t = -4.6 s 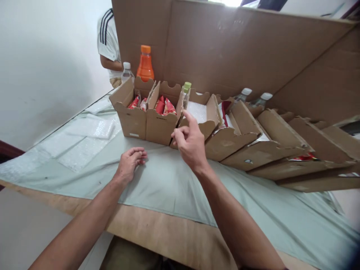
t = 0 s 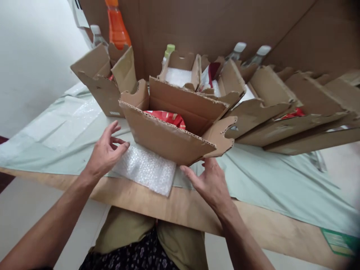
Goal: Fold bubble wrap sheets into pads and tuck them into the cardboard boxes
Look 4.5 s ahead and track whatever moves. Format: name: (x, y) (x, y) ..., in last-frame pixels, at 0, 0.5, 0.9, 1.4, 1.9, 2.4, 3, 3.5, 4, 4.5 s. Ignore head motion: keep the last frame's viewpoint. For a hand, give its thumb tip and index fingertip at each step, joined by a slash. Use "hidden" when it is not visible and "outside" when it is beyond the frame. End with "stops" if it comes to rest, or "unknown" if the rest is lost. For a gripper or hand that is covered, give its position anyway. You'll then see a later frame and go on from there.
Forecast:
open cardboard box with red snack packets: (175, 126) (199, 123) stops
bubble wrap sheet: (145, 168) (145, 168) (144, 173) (153, 179) (151, 183) (161, 198) (169, 202) (170, 197) (173, 203) (179, 244)
left hand: (130, 144)/(120, 123) (153, 150)/(151, 129) (126, 170)/(130, 165) (122, 169)/(125, 164) (123, 174)/(126, 169) (142, 200)/(146, 190) (141, 200)/(144, 199) (145, 200)/(148, 178) (146, 213)/(157, 199) (140, 209)/(149, 204)
right hand: (183, 164)/(194, 157) (217, 155)/(217, 158) (147, 185)/(144, 175) (208, 194)/(212, 195) (182, 202)/(178, 190) (196, 211)/(191, 204) (202, 194)/(203, 189) (187, 208)/(187, 189) (196, 221)/(194, 201) (220, 254)/(215, 258)

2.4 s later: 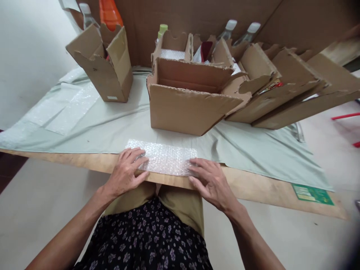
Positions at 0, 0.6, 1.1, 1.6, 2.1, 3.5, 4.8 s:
bubble wrap sheet: (162, 158) (168, 160) (169, 160) (172, 162) (176, 175) (168, 167) (168, 155)
left hand: (145, 169)/(149, 160) (145, 168)/(147, 168) (148, 170)/(150, 153) (150, 180)/(158, 167) (144, 174)/(152, 169) (150, 170)/(156, 161) (156, 166)/(158, 155)
right hand: (192, 173)/(188, 169) (197, 161)/(198, 157) (184, 173)/(184, 160) (192, 182)/(190, 168) (209, 194)/(205, 196) (180, 186)/(181, 176) (171, 170)/(167, 164)

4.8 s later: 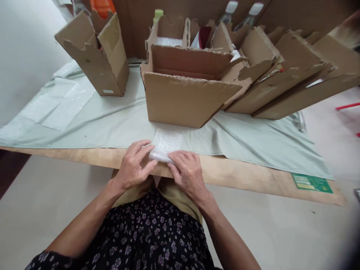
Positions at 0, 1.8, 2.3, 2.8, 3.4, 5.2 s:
open cardboard box with red snack packets: (188, 90) (188, 90) (188, 90) (188, 90) (156, 118) (132, 91)
bubble wrap sheet: (165, 147) hidden (207, 87) (206, 83) (189, 101) (141, 105)
left hand: (154, 158)/(156, 148) (154, 151)/(159, 141) unknown

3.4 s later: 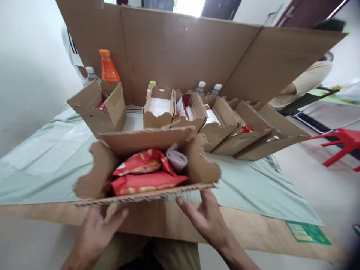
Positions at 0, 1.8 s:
open cardboard box with red snack packets: (147, 171) (127, 139)
bubble wrap sheet: (177, 158) (135, 153)
left hand: (127, 196)/(122, 181) (117, 170)/(116, 157)
right hand: (179, 188)/(183, 178) (141, 169)/(141, 155)

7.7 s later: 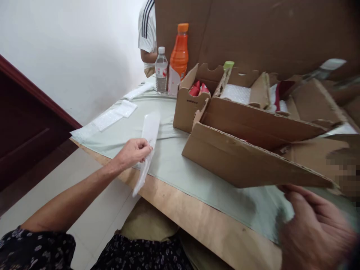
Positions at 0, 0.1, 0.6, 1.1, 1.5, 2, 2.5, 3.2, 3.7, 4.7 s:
open cardboard box with red snack packets: (253, 146) (245, 149) stops
bubble wrap sheet: (147, 150) (158, 163) (189, 189) (181, 197) (194, 199) (191, 192) (191, 194) (192, 199) (185, 207) (180, 224)
left hand: (150, 149)/(147, 154) (164, 164)/(159, 169) (200, 205)/(203, 202) (168, 186)/(170, 179) (173, 198)/(174, 195) (175, 189)/(176, 173) (186, 204)/(189, 187) (178, 214)/(181, 193) (187, 228)/(195, 231) (169, 202)/(172, 190)
right hand: (285, 189)/(282, 179) (261, 203)/(256, 197) (228, 230)/(235, 211) (208, 257)/(198, 239) (274, 254)/(272, 238) (205, 214)/(207, 199) (199, 223)/(200, 207) (243, 256)/(240, 252) outside/(233, 251) (207, 268)/(198, 256)

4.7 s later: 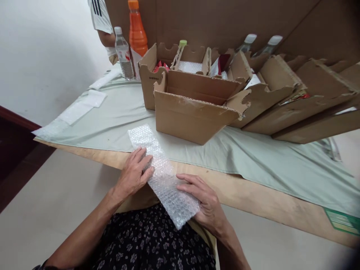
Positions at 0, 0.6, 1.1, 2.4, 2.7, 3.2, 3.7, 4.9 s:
bubble wrap sheet: (161, 177) (151, 164) (154, 162) (139, 145) (138, 144) (137, 144) (140, 147) (142, 145)
left hand: (152, 166)/(153, 158) (142, 148)/(144, 141) (142, 142)/(143, 137) (135, 165)/(134, 159) (132, 165)/(129, 153) (136, 171)/(134, 159) (132, 169)/(135, 162) (135, 159)/(137, 156)
right hand: (181, 195)/(175, 189) (171, 192)/(158, 186) (183, 182)/(177, 176) (163, 166)/(162, 155) (156, 167)/(152, 159) (147, 168)/(144, 167) (150, 166)/(148, 162) (152, 163)/(148, 156)

